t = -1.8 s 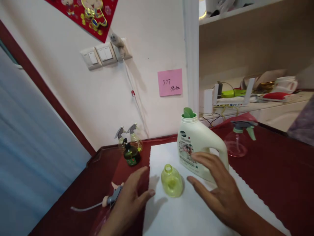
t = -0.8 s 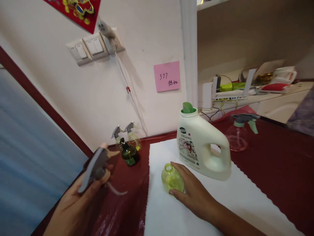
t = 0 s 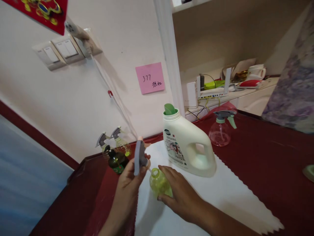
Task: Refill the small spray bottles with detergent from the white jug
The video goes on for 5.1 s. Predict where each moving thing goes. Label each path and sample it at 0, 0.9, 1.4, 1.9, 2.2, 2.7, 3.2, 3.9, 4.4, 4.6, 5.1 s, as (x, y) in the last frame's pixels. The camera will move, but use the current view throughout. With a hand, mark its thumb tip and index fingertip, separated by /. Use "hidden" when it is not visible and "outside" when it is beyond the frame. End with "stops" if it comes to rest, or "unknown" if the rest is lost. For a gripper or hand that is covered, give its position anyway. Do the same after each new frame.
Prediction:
round yellow spray bottle: (160, 184) (162, 184) (162, 186) (163, 186) (157, 191) (159, 190) (160, 190) (157, 193) (160, 191) (158, 192) (162, 190)
grey and peach trigger spray head: (140, 157) (151, 165) (151, 165) (145, 167) (141, 172) (143, 179) (142, 181) (141, 183) (142, 182) (141, 182) (145, 180)
left hand: (146, 164)/(144, 156) (155, 173)/(155, 165) (157, 173)/(157, 166) (155, 172)/(157, 163) (154, 173)/(157, 166) (160, 179)/(159, 165) (163, 182)/(157, 166) (160, 180)/(161, 173) (164, 178)/(159, 174) (161, 181)/(161, 174) (167, 177)/(159, 173)
right hand: (161, 199)/(158, 167) (162, 199)/(158, 168) (162, 199)/(157, 168) (164, 193)/(162, 165) (160, 170)/(134, 170) (154, 174)/(152, 174) (154, 176)/(152, 178) (155, 174)/(154, 178) (157, 174)/(154, 177) (155, 174)/(152, 178) (157, 175)/(154, 177)

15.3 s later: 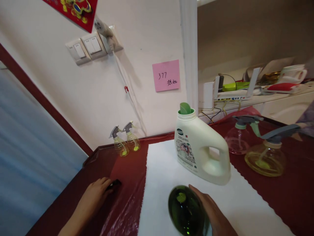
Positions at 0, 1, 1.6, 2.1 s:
dark green bottle: (187, 211) (186, 211) (182, 203) (164, 180)
left hand: (111, 187)/(116, 183) (120, 184)/(122, 172) (185, 222)/(175, 180) (169, 190)/(158, 163)
right hand: (189, 224)/(187, 187) (187, 229)/(186, 186) (194, 212)/(187, 184) (223, 181)/(226, 155)

